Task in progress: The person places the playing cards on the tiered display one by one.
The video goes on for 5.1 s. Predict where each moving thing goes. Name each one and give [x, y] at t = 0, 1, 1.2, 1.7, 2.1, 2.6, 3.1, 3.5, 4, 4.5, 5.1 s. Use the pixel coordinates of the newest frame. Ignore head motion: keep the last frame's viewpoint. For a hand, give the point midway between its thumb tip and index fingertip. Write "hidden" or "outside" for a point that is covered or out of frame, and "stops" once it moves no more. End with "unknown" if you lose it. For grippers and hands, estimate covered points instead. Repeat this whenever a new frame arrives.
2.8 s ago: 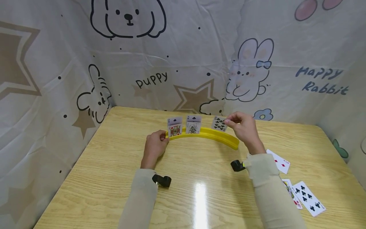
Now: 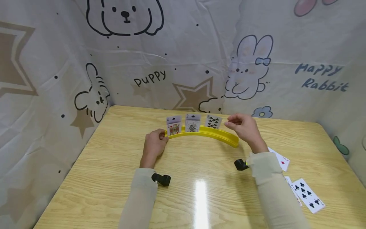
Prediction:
right hand: [225, 122] [243, 129] [246, 131] [253, 136] [259, 139] [264, 143] [265, 148] [264, 149] [264, 151] [265, 152] [269, 150]

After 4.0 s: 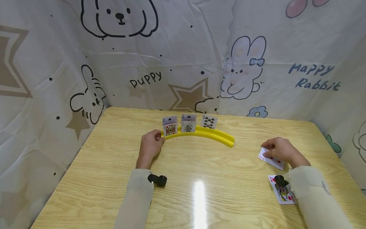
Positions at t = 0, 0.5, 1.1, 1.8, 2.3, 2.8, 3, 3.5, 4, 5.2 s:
three of diamonds card: [272, 158] [272, 160] [274, 159] [274, 149] [269, 144] [260, 137] [256, 136] [249, 132] [238, 131] [216, 128]
right hand: [259, 150] [261, 151] [264, 149] [265, 140] [263, 135] [256, 129] [253, 127] [247, 124] [238, 123] [220, 121]

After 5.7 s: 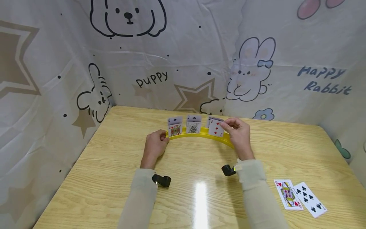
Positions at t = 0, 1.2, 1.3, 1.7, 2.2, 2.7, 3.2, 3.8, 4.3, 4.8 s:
right hand: [221, 122] [217, 126] [217, 126] [217, 127] [225, 128] [236, 133] [246, 140] [257, 149] [272, 158] [284, 166]

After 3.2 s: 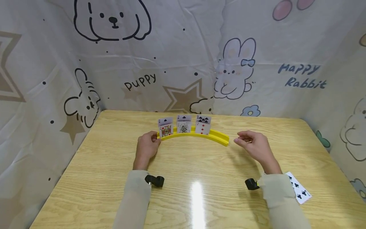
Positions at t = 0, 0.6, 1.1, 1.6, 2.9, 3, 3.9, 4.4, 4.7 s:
right hand: [234, 137] [245, 144] [259, 151] [270, 159] [287, 172] [286, 172] [288, 175] [293, 174] [295, 169]

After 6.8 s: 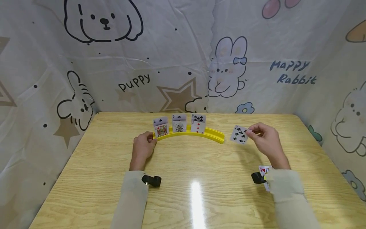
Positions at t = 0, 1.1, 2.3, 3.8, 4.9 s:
eight of clubs card: [240, 135] [223, 125] [217, 124] stops
right hand: [245, 130] [229, 121] [222, 120] [242, 139] [264, 158]

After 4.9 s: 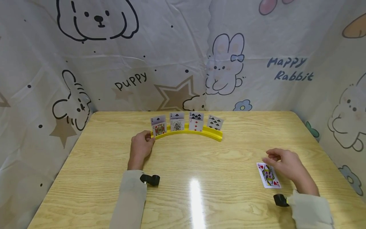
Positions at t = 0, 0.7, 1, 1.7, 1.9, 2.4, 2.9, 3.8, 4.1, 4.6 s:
queen of hearts card: [269, 176] [269, 176] [269, 175] [269, 176] [269, 177] [269, 176] [265, 167] [253, 150] [246, 144] [233, 137]
right hand: [262, 155] [266, 162] [266, 164] [265, 166] [267, 166] [267, 164] [266, 157] [257, 143] [251, 139] [239, 133]

